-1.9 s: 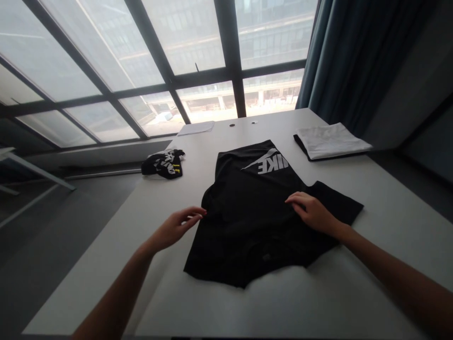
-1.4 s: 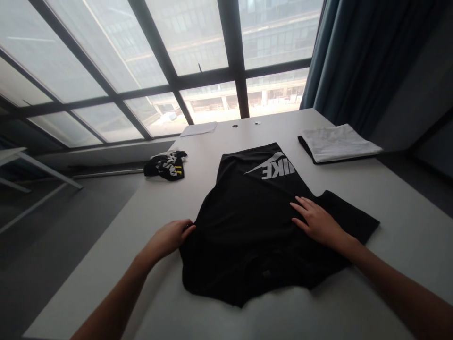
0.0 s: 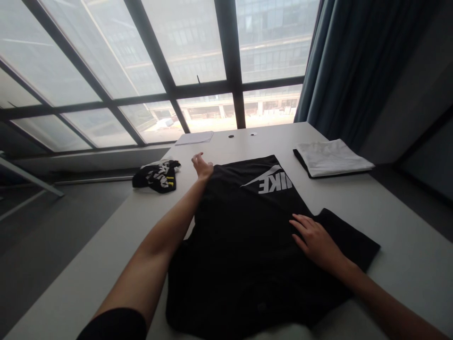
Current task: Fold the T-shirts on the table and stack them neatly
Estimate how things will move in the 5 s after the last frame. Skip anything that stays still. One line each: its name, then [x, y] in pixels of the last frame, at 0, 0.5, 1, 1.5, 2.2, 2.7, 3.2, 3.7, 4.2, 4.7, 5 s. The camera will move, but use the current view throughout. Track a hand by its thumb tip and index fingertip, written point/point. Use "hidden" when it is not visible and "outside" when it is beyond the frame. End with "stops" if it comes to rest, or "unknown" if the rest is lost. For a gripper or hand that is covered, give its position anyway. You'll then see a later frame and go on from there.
black Nike T-shirt: [249, 234] [248, 234] [248, 234] [247, 232] [249, 221] stops
left hand: [213, 165]/[208, 156] [227, 196]/[222, 187] [226, 200]/[224, 189] [161, 248]/[171, 226] [209, 250]/[213, 228] [231, 245]/[236, 226] [232, 247]/[237, 227] [240, 269]/[249, 244] [251, 315]/[268, 286] outside outside/[305, 339]
right hand: [295, 234]/[289, 222] [293, 233]/[288, 222] [294, 223]/[292, 207] [293, 226]/[290, 213] [299, 219]/[290, 212] [331, 200]/[316, 203] [319, 212]/[311, 202] [280, 252]/[270, 231] [287, 264]/[273, 248] [284, 263]/[272, 243] [283, 265]/[270, 243]

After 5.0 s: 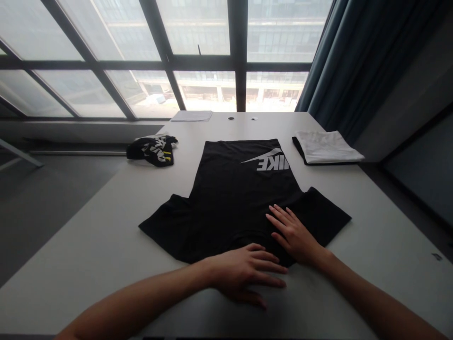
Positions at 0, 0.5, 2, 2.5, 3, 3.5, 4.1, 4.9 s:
left hand: [267, 301]/[288, 282] [239, 222]/[245, 204] [208, 140]/[212, 138] [208, 139]/[213, 138] [214, 143]/[220, 142] [213, 147]/[221, 147] [212, 172]/[215, 169] [228, 167]/[225, 158]
right hand: [273, 234]/[264, 215] [270, 224]/[262, 207] [288, 138]/[280, 137] [282, 137]/[273, 136] [261, 141]/[253, 141] [269, 146]/[261, 146] [275, 170]/[275, 163] [260, 161]/[263, 153]

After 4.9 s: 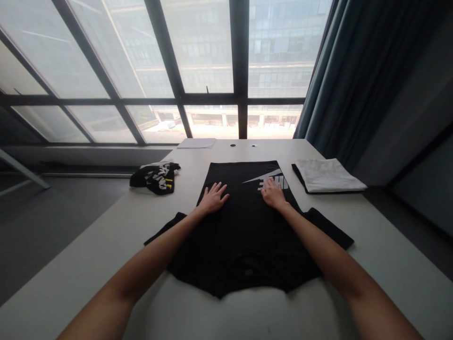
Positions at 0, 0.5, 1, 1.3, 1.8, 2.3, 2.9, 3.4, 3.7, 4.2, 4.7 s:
left hand: [229, 196]/[227, 186] [237, 202]/[236, 192] [214, 183]/[218, 179] [212, 188]/[214, 182] [220, 238]/[222, 220] [223, 219]/[225, 205] [243, 220]/[248, 211] [213, 208]/[224, 203] [216, 211]/[228, 205] [220, 214]/[226, 207] [220, 214]/[226, 207]
right hand: [261, 189]/[264, 181] [277, 195]/[280, 188] [284, 180]/[273, 177] [280, 182]/[275, 179] [270, 228]/[269, 215] [264, 211]/[265, 201] [258, 207]/[255, 199] [286, 201]/[271, 196] [284, 202]/[269, 197] [287, 201]/[278, 196] [308, 200]/[298, 195]

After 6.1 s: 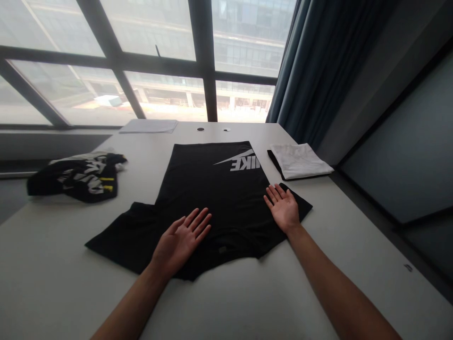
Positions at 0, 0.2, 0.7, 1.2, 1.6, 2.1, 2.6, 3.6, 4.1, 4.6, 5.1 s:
left hand: [189, 220]/[197, 208] [189, 219]/[197, 208] [190, 219]/[198, 207] [189, 219]/[198, 207] [190, 219]/[199, 208] [189, 219]/[198, 207] [190, 219]/[199, 207] [191, 219]/[199, 207] [192, 219]/[200, 207] [192, 220]/[199, 207] [224, 219]/[229, 204]
right hand: [286, 190]/[278, 183] [269, 196]/[257, 191] [272, 196]/[257, 194] [281, 202]/[265, 200] [272, 219]/[258, 226] [276, 216]/[258, 220] [299, 195]/[283, 190] [306, 196]/[298, 190] [281, 199]/[269, 197] [279, 199]/[269, 198] [295, 190]/[291, 187]

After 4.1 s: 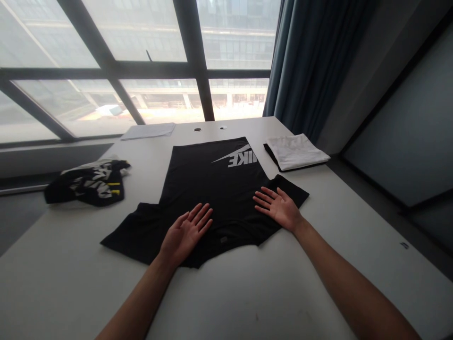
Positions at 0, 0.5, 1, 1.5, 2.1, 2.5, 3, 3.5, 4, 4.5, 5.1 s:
left hand: [192, 214]/[199, 203] [192, 214]/[199, 203] [220, 211]/[225, 197] [272, 196]/[270, 184] [273, 198]/[268, 185] [269, 188]/[267, 176] [259, 175]/[262, 178] [258, 192]/[260, 174] [252, 194]/[257, 183] [254, 185]/[259, 177] [266, 197]/[267, 187]
right hand: [275, 189]/[264, 188] [274, 190]/[264, 189] [289, 179]/[286, 177] [298, 186]/[297, 183] [294, 189]/[296, 190] [290, 183]/[289, 183] [267, 182]/[263, 184] [274, 185]/[265, 179] [269, 189]/[263, 182] [270, 187]/[264, 181] [267, 190]/[263, 182]

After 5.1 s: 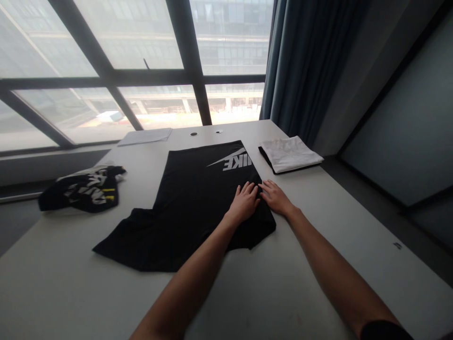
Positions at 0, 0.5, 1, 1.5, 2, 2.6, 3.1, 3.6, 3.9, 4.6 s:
left hand: [259, 200]/[261, 190] [276, 224]/[281, 224] [277, 223]/[283, 222] [267, 209]/[263, 194] [257, 202]/[252, 188] [259, 196]/[257, 184] [261, 201]/[257, 188] [262, 203]/[263, 190] [266, 207]/[266, 193] [254, 196]/[252, 185]
right hand: [261, 193]/[258, 185] [262, 191]/[258, 185] [262, 193]/[258, 184] [271, 186]/[264, 180] [259, 195]/[256, 184] [275, 182]/[271, 175] [264, 190]/[258, 181] [267, 188]/[264, 180] [273, 187]/[265, 181] [261, 193]/[256, 185]

